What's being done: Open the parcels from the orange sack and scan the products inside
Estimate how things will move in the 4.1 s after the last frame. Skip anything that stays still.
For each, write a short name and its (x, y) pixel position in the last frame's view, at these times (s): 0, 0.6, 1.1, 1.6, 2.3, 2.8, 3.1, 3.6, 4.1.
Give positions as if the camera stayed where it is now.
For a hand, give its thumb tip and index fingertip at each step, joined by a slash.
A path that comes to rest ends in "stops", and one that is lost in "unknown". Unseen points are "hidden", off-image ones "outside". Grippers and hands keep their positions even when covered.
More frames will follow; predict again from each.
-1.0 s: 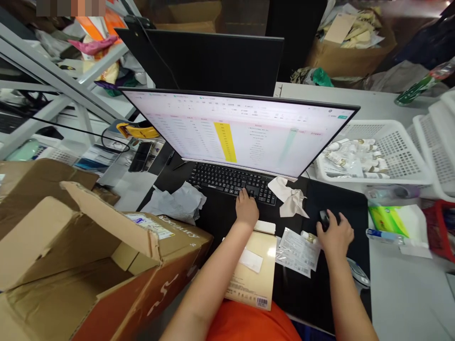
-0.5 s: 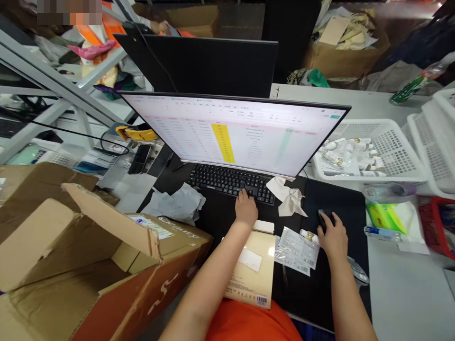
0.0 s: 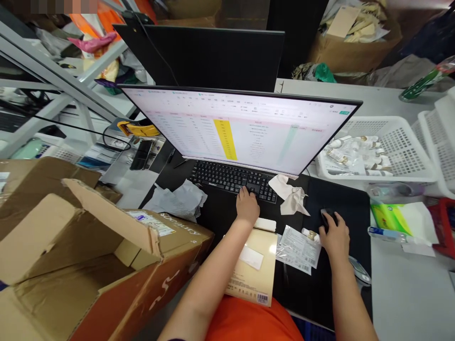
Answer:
left hand: (255, 204)/(251, 196) (236, 190)/(237, 184) (238, 189)/(241, 175) (239, 188)/(243, 175) (240, 185)/(242, 175) (240, 187)/(240, 176) (240, 195)/(241, 188) (232, 252)/(228, 234) unknown
right hand: (323, 225)/(325, 214) (321, 223)/(333, 212) (278, 210)/(274, 202) (262, 203)/(257, 194) (254, 202)/(255, 188) (317, 219)/(329, 209) (321, 222)/(329, 211) (320, 222)/(329, 212) (313, 246)/(309, 233)

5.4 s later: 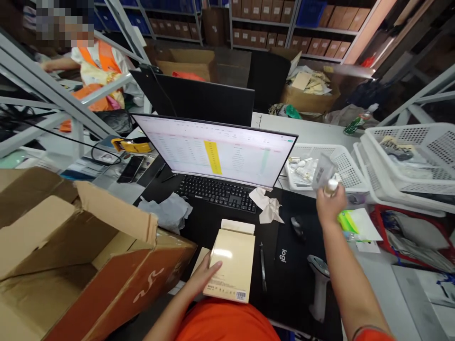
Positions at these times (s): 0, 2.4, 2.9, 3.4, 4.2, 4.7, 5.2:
brown and orange cardboard parcel: (92, 265) hidden (119, 285) (146, 253) (182, 297) (45, 319) (122, 275)

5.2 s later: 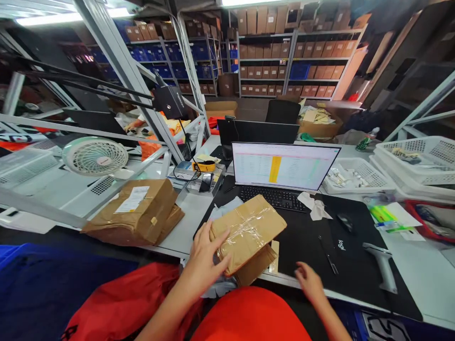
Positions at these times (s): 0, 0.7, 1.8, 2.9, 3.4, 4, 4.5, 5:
brown and orange cardboard parcel: (247, 237) (240, 235) (241, 240) (248, 242) (245, 242) (242, 242) (246, 254) (241, 254)
black utility knife: (329, 257) (327, 251) (219, 234) (236, 197) (233, 193) (229, 189) (253, 184) (279, 223)
left hand: (227, 253)/(229, 230) (225, 247)/(229, 228) (247, 254)/(238, 246) (260, 250)/(236, 237) unknown

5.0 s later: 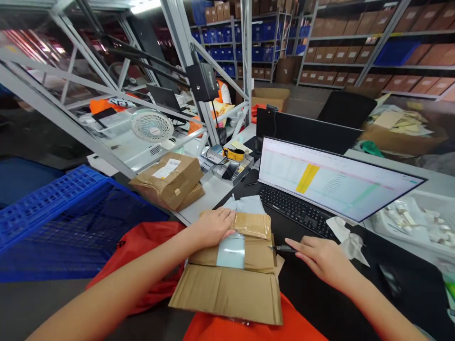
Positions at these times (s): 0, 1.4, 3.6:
black utility knife: (286, 248) (289, 234) (306, 262)
light blue beauty box: (231, 251) (230, 253) (233, 268)
left hand: (233, 230)/(234, 214) (230, 228)/(232, 220) (241, 225)/(232, 221)
right hand: (298, 253)/(284, 241) (305, 242)/(293, 230) (311, 269)/(307, 260)

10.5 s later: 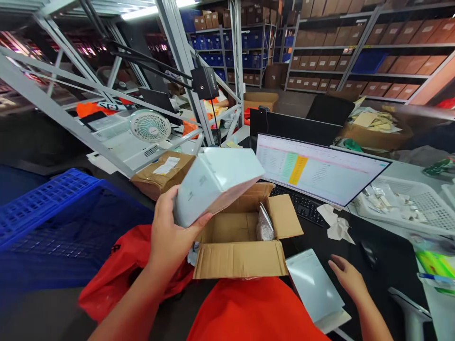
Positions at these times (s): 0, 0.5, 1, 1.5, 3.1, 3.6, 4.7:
light blue beauty box: (215, 182) (319, 238) (363, 303) (378, 287) (346, 268) stops
grey barcode scanner: (410, 313) (410, 313) (410, 313) hidden hidden (350, 272) (307, 294)
left hand: (210, 211)/(185, 187) (292, 273)/(271, 227) (315, 284)/(336, 274) (307, 284)/(317, 256) (281, 270)/(279, 272) (280, 270)/(279, 274) unknown
right hand: (329, 260)/(328, 258) (345, 296)/(323, 240) (407, 319)/(390, 287) (397, 307)/(405, 299) unknown

